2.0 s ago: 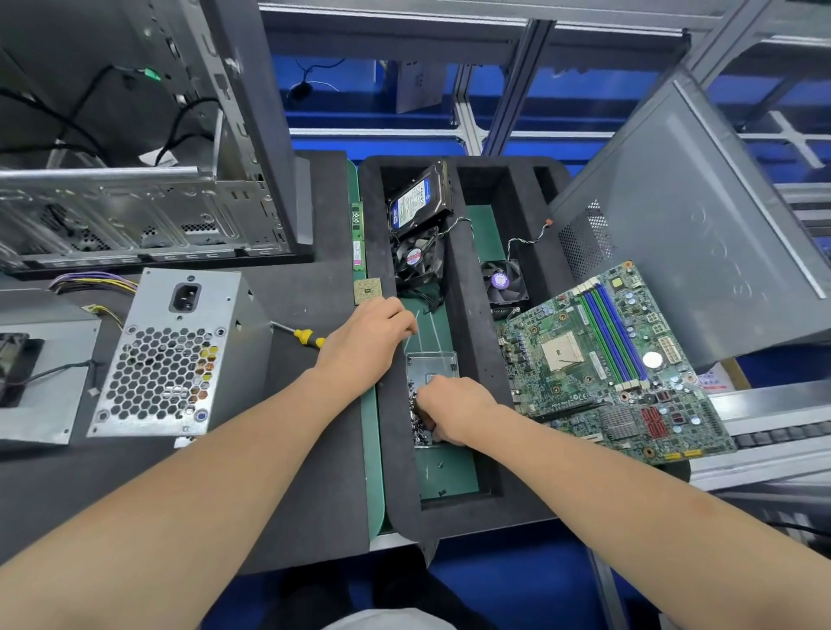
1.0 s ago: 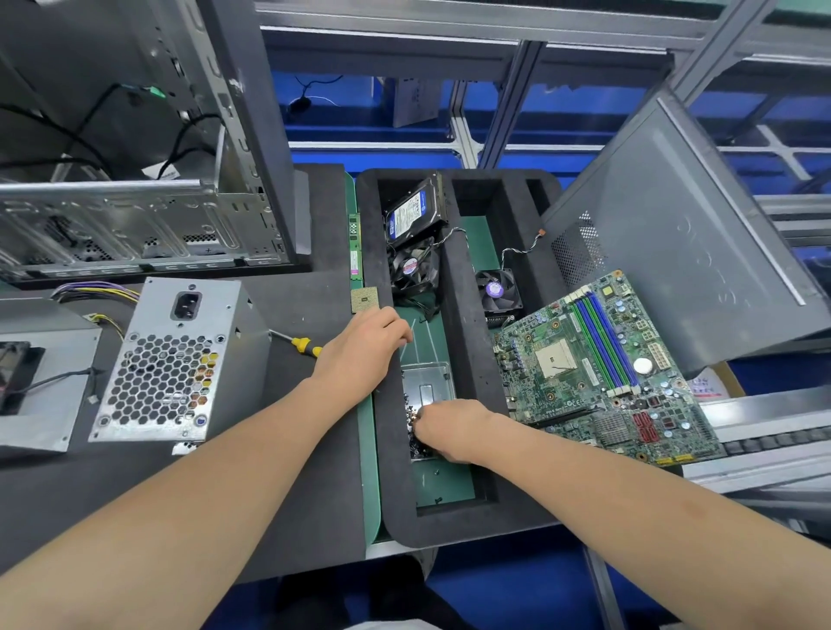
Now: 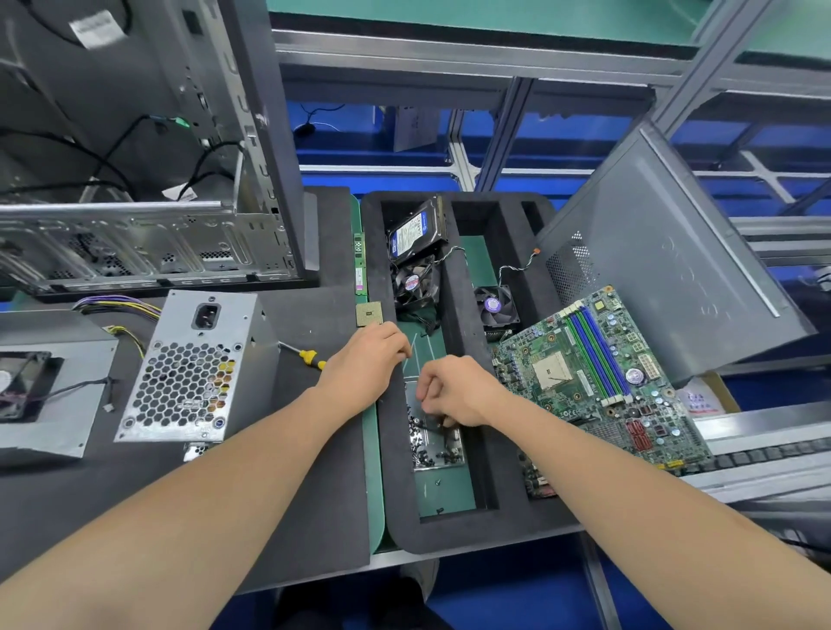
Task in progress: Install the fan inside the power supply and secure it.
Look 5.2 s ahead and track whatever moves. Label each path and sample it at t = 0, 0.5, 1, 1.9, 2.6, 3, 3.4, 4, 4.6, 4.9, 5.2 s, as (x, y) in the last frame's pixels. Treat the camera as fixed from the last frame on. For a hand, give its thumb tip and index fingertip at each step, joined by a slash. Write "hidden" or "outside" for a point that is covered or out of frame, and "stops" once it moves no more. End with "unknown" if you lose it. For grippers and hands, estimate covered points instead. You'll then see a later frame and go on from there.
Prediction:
yellow and grey screwdriver: (308, 356) (308, 356) (308, 356) (323, 217) (267, 166) (267, 169) (259, 165) (250, 168) (241, 164) (249, 167) (242, 185)
small screw: hidden (408, 309) (302, 265) hidden (192, 196) (194, 201) (188, 198) (180, 201) (185, 209) (171, 223) (164, 248)
left hand: (401, 350)/(405, 353) (395, 303)/(406, 313) (300, 268)/(306, 275) (193, 218)/(215, 220) (176, 202)/(199, 201) (178, 203)/(203, 205) (179, 207)/(204, 200) (161, 202)/(193, 203) (165, 210)/(195, 212) (166, 209)/(202, 218) (162, 237)/(181, 244)
right hand: (430, 406)/(423, 402) (413, 319)/(421, 297) (304, 275)/(317, 252) (334, 202)/(326, 216) (275, 143)/(271, 161) (275, 148)/(273, 164) (259, 139)/(263, 154) (250, 137)/(257, 160) (220, 148)/(233, 154) (224, 140)/(228, 142) (212, 153)/(219, 160)

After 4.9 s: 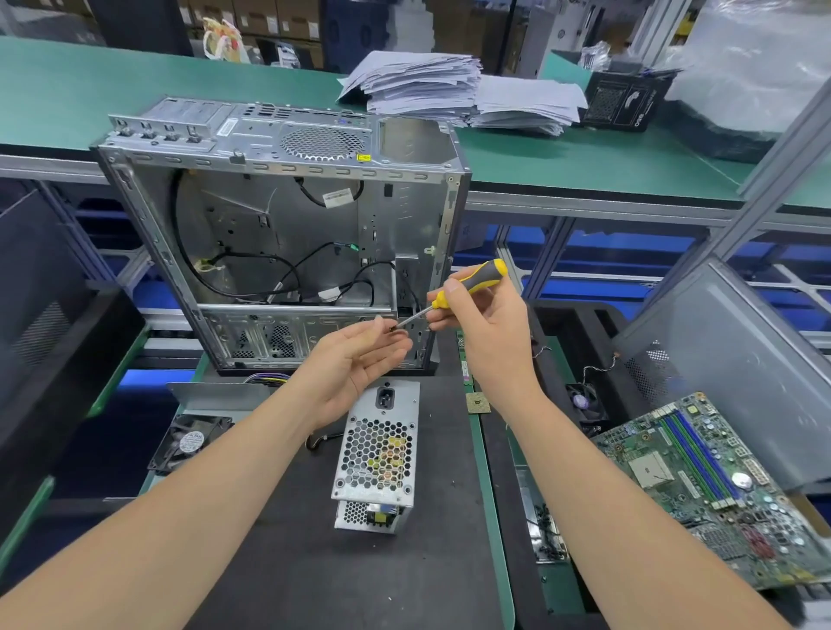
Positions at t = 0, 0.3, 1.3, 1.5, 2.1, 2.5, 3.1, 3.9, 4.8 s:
yellow and grey screwdriver: (451, 295) (443, 308) (406, 355) (403, 355) (398, 357) (399, 354) (393, 354) (382, 369) (382, 368)
small screw: (391, 330) (395, 349) (384, 413) (383, 413) (379, 415) (379, 415) (376, 415) (376, 417) hidden
left hand: (381, 319)/(397, 325) (361, 336)/(370, 341) (374, 414)/(384, 413) (373, 415)/(384, 415) (371, 415)/(379, 414) (371, 412)/(379, 406) (369, 413)/(380, 408) (380, 420)/(389, 412) (372, 396)/(390, 394)
right hand: (451, 281)/(451, 281) (444, 289)/(442, 292) (398, 337)/(403, 341) (395, 338)/(399, 342) (385, 345)/(392, 348) (386, 346)/(393, 348) (373, 352)/(397, 354) (369, 342)/(391, 340) (352, 338)/(385, 342)

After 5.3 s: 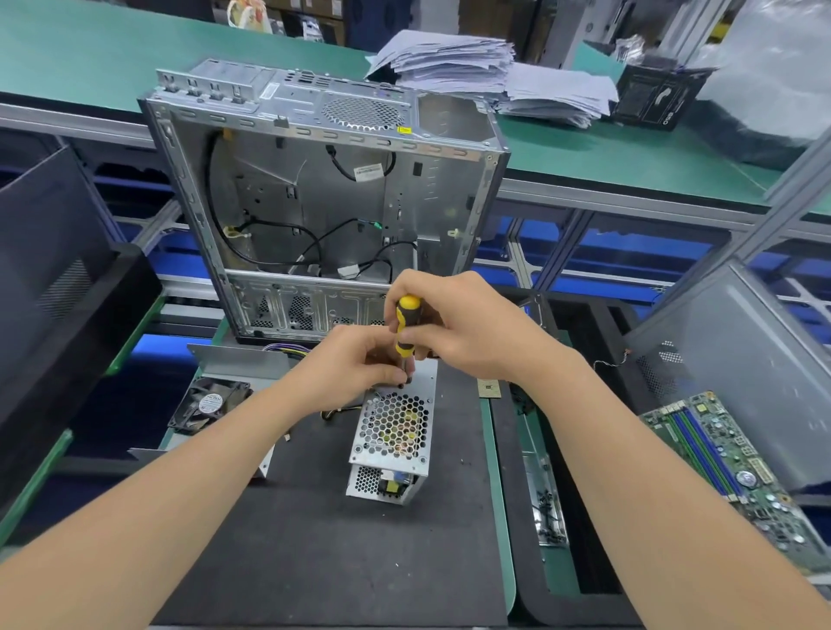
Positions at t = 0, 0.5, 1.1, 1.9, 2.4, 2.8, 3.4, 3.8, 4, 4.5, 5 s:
yellow and grey screwdriver: (406, 340) (408, 335) (408, 337) (411, 331) (406, 336) (409, 333) (408, 338) (413, 332) (418, 330) (419, 331) (431, 329)
left hand: (402, 374)/(407, 367) (406, 379)/(408, 375) (413, 380)/(416, 373) (405, 375)/(415, 377) (407, 371)/(420, 360) (406, 366)/(422, 363) (406, 372)/(417, 360) (402, 373)/(420, 368) (403, 368)/(418, 368) (401, 369)/(421, 370) (395, 389)/(402, 391)
right hand: (408, 332)/(399, 321) (387, 319)/(425, 311) (417, 332)/(401, 320) (389, 325)/(403, 305) (406, 332)/(399, 315) (392, 327)/(415, 307) (411, 339)/(392, 318) (394, 327)/(426, 306) (393, 325)/(432, 306) (384, 334)/(432, 318) (409, 300)/(441, 304)

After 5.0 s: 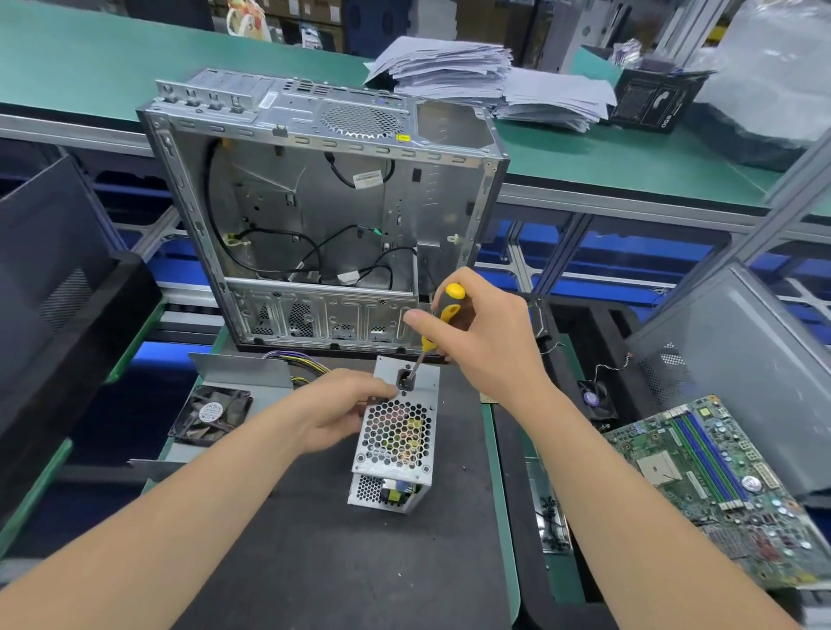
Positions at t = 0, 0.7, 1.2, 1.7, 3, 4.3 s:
yellow and grey screwdriver: (432, 336) (439, 341) (442, 342) (434, 343) (424, 342) (413, 341)
right hand: (409, 308)/(442, 311) (417, 310)/(447, 313) (421, 310)/(450, 314) (414, 314)/(442, 318) (399, 337)/(414, 325) (390, 331)/(399, 321)

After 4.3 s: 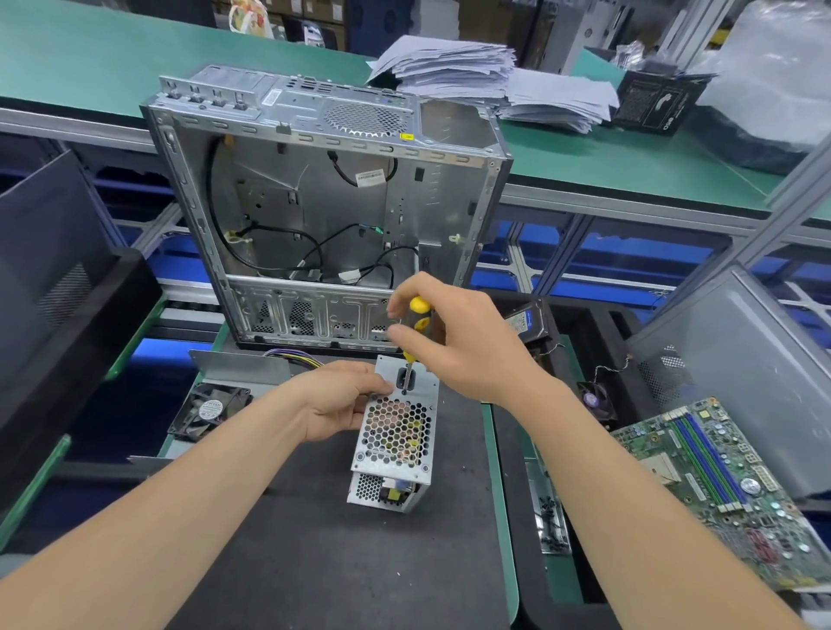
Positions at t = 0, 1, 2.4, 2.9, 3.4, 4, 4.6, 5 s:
yellow and grey screwdriver: (414, 340) (413, 341) (416, 344) (421, 347) (419, 351) (412, 348) (423, 344) (471, 302)
left hand: (392, 392)/(392, 389) (400, 394)/(403, 387) (411, 382)/(419, 375) (415, 383)/(417, 376) (418, 383)/(426, 375) (412, 379)/(419, 380) (396, 380)/(378, 401) (407, 402)/(411, 401)
right hand: (392, 330)/(401, 320) (410, 339)/(399, 318) (403, 334)/(406, 324) (397, 315)/(432, 314) (389, 326)/(420, 329) (405, 347)/(406, 329) (416, 328)/(412, 306) (461, 300)/(446, 281)

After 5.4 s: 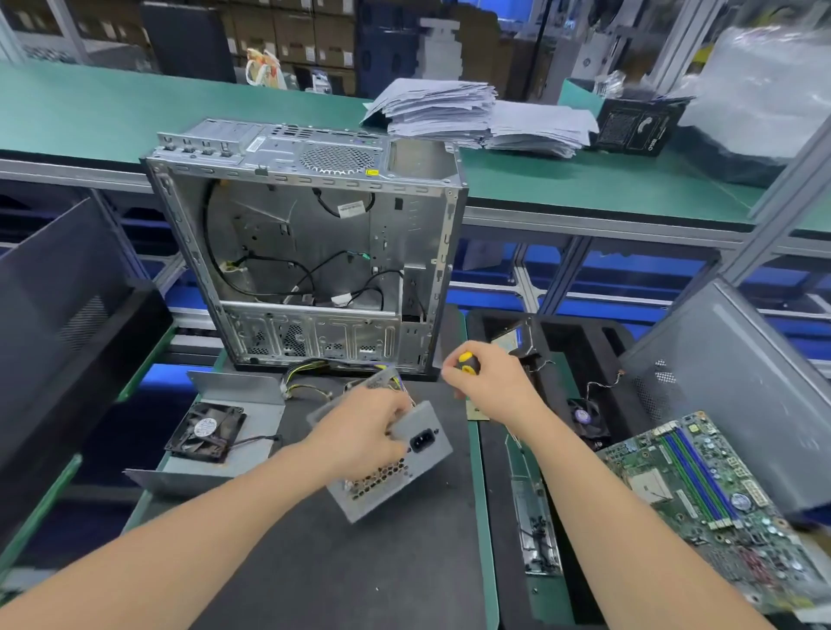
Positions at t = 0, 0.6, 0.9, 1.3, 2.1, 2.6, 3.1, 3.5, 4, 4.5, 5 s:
yellow and grey screwdriver: (471, 368) (458, 409) (440, 405) (442, 407) (452, 431) (458, 424) (442, 424) (429, 448) stops
open power supply unit: (386, 448) (368, 462) (362, 467) stops
left hand: (401, 441)/(396, 433) (390, 513)/(374, 509) (331, 419)/(340, 421) (319, 412)/(333, 407) (376, 406)/(368, 410) (384, 396)/(389, 406) (393, 391)/(405, 395) (405, 392)/(418, 395) (417, 384)/(431, 386) (219, 368)/(233, 363) (190, 468)/(230, 400)
right hand: (448, 368)/(445, 372) (433, 397)/(429, 405) (415, 395)/(408, 402) (409, 397)/(409, 405) (435, 390)/(433, 405) (451, 375)/(452, 406) (447, 438)/(450, 431) (421, 452)/(443, 447) (452, 412)/(457, 417) (328, 365)/(326, 370) (255, 438)/(252, 425)

